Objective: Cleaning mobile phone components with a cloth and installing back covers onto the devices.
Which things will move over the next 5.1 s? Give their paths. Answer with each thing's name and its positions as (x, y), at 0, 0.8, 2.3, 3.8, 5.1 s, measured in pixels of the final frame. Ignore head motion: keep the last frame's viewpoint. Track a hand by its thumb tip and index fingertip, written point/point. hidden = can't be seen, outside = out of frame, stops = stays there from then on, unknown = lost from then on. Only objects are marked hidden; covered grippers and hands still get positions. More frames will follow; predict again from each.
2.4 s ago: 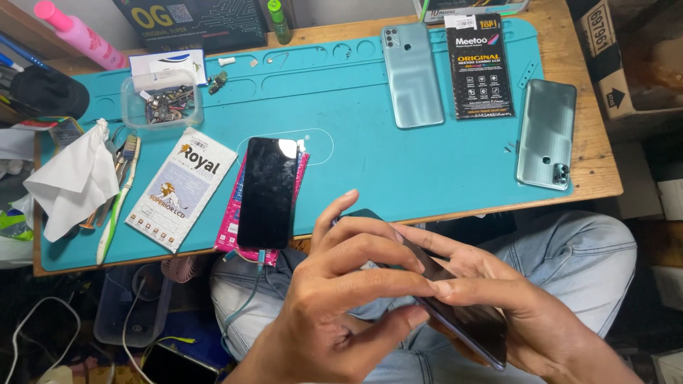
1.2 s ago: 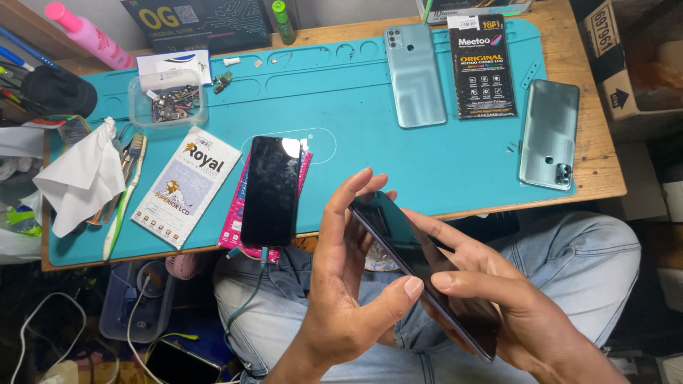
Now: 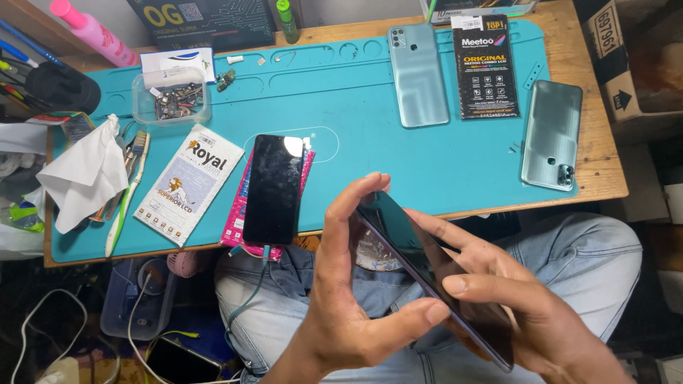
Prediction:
purple smartphone: (435, 277) (427, 224) (419, 280) (429, 283) (436, 281)
left hand: (434, 308)/(375, 183) (428, 298)/(397, 236) (404, 243)/(402, 257) (419, 250)/(419, 246) (423, 255)/(427, 244)
right hand: (445, 281)/(396, 213) (464, 214)/(393, 210) (424, 244)/(411, 240) (440, 240)/(422, 247) (433, 236)/(416, 231)

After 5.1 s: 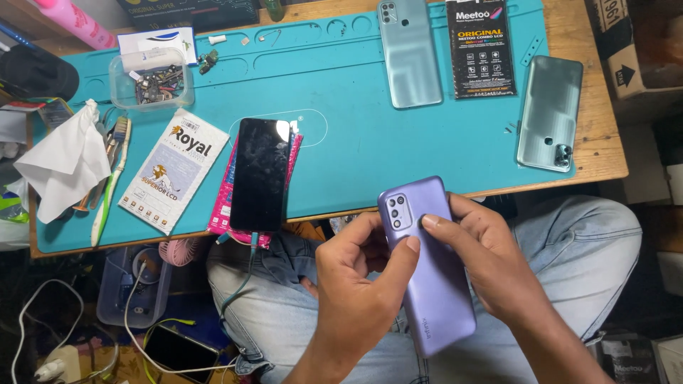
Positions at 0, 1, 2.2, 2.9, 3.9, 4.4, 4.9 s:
purple smartphone: (427, 265) (396, 256) (429, 287) (414, 271) (408, 274) (410, 295) (412, 291)
left hand: (412, 238)/(418, 227) (356, 214)/(350, 182) (408, 281)/(406, 274) (419, 311)/(422, 289) (440, 334)/(439, 324) (417, 319)/(421, 322) (428, 338)/(428, 334)
right hand: (425, 219)/(408, 214) (424, 257)/(381, 227) (432, 288)/(393, 224) (418, 271)/(383, 219) (414, 276)/(382, 224) (414, 292)/(377, 232) (417, 294)/(390, 231)

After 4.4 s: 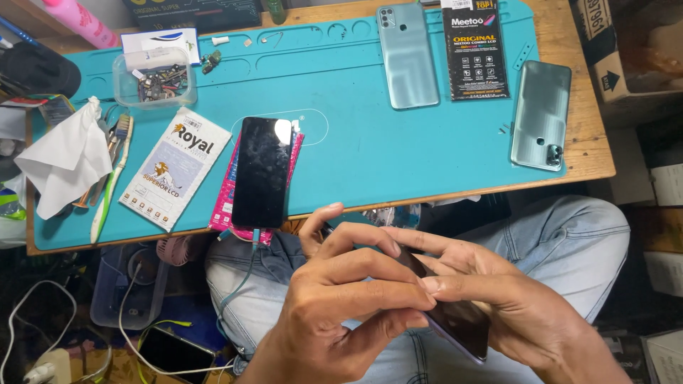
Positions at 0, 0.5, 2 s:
purple smartphone: (418, 284) (419, 280) (416, 251)
left hand: (428, 303)/(431, 307) (437, 322)/(438, 318) (397, 234)/(390, 193)
right hand: (421, 281)/(382, 227) (424, 283)/(394, 226) (466, 246)/(415, 219)

